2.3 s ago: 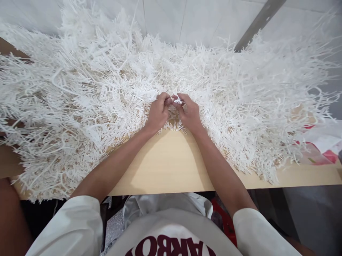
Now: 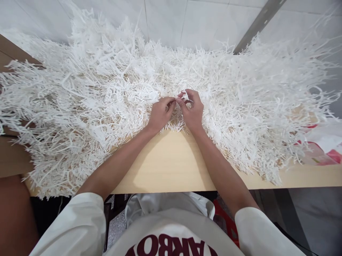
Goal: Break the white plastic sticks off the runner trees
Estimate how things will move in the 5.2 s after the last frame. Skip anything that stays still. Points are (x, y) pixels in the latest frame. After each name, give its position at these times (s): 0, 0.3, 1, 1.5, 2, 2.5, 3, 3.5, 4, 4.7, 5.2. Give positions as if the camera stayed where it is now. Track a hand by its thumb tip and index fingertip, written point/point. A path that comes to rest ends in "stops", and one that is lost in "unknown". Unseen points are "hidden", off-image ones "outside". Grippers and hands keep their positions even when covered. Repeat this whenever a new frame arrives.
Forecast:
white plastic runner tree: (185, 97) (184, 97) (183, 99) (183, 99) (180, 103) (180, 104) (170, 106) (183, 96) (183, 101) (184, 102) (185, 103)
left hand: (177, 100)/(178, 101) (174, 98)/(175, 99) (171, 102)/(173, 105) (170, 105)/(172, 108) (168, 103)/(168, 107) (168, 100)/(168, 106) (163, 93)/(165, 100) (173, 97)/(172, 103) (174, 100)/(175, 102) (175, 107)/(174, 106) (174, 105)/(173, 105)
right hand: (180, 98)/(181, 91) (175, 100)/(177, 92) (173, 102)/(175, 94) (175, 106)/(175, 97) (172, 107)/(170, 100) (170, 107)/(169, 101) (171, 110)/(167, 99) (173, 102)/(175, 88) (175, 102)/(175, 91) (176, 103)/(179, 96) (175, 103)/(182, 100)

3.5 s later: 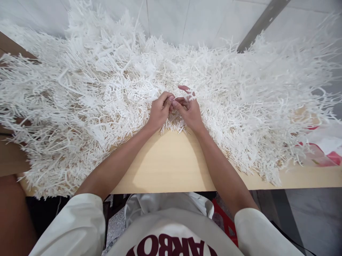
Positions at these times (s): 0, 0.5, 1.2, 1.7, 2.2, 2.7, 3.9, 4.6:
white plastic runner tree: (184, 95) (185, 100) (186, 101) (187, 102) (187, 106) (185, 98) (184, 99) (187, 101)
left hand: (175, 96)/(174, 102) (175, 100)/(176, 102) (177, 106)/(175, 106) (175, 105)/(174, 104) (177, 107)/(177, 105) (178, 98)/(177, 105) (176, 100)/(176, 97) (179, 104)/(179, 104)
right hand: (174, 102)/(177, 87) (176, 101)/(176, 90) (177, 102)/(181, 95) (177, 102)/(183, 99) (179, 106)/(184, 103) (175, 105)/(178, 96) (181, 98)/(185, 97) (178, 97)/(180, 106)

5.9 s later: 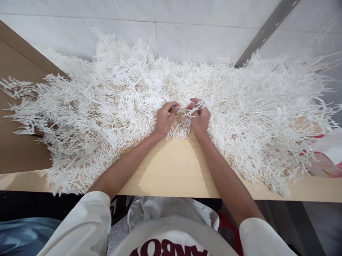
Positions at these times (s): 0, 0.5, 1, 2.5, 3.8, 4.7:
white plastic runner tree: hidden hidden hidden (170, 124) (173, 125) (173, 132)
left hand: (179, 106)/(180, 106) (175, 105)/(177, 103) (181, 107)/(178, 93) (158, 114)/(160, 114) (170, 126)/(172, 121) (167, 131)/(170, 133)

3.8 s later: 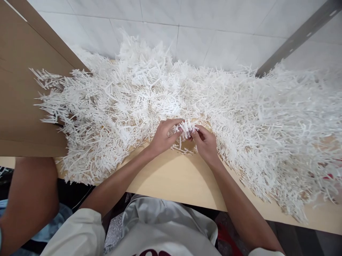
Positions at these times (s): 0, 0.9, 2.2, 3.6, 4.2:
white plastic runner tree: (186, 129) (185, 136) (185, 137) (169, 122) (183, 132)
left hand: (183, 130)/(184, 125) (178, 135)/(181, 137) (180, 135)/(184, 135) (172, 126)/(173, 128) (181, 135)/(183, 136)
right hand: (191, 129)/(188, 134) (192, 134)/(191, 141) (191, 136)/(191, 142) (187, 147)/(190, 155) (188, 137)/(187, 139)

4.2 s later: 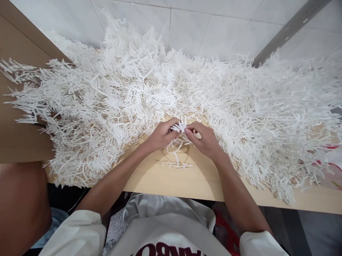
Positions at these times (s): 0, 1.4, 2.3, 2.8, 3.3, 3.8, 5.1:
white plastic runner tree: (180, 128) (167, 116) (198, 124) (203, 118) (201, 117) (200, 118) (197, 119)
left hand: (178, 131)/(180, 132) (171, 121)/(170, 119) (156, 141)/(155, 119) (127, 198)/(129, 200) (133, 214)/(133, 203) (114, 217)/(125, 214) (97, 228)/(113, 199)
right hand: (185, 132)/(185, 135) (182, 155)/(189, 162) (199, 123)/(192, 118) (203, 118)/(199, 122) (199, 120)/(197, 124) (199, 121)/(195, 125) (196, 123)/(195, 127)

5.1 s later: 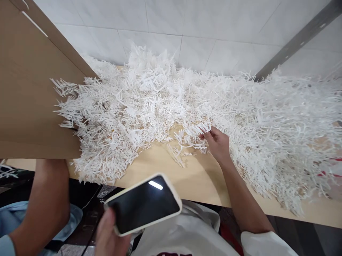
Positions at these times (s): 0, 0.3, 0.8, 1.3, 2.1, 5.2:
smartphone in a cream case: (143, 205) (161, 194) (162, 174) (166, 172) (151, 245) hidden
left hand: (115, 221)/(127, 196) (160, 220)/(161, 180) (144, 155)/(173, 157) (149, 148)/(179, 158) outside/(170, 242) (126, 217)/(124, 210)

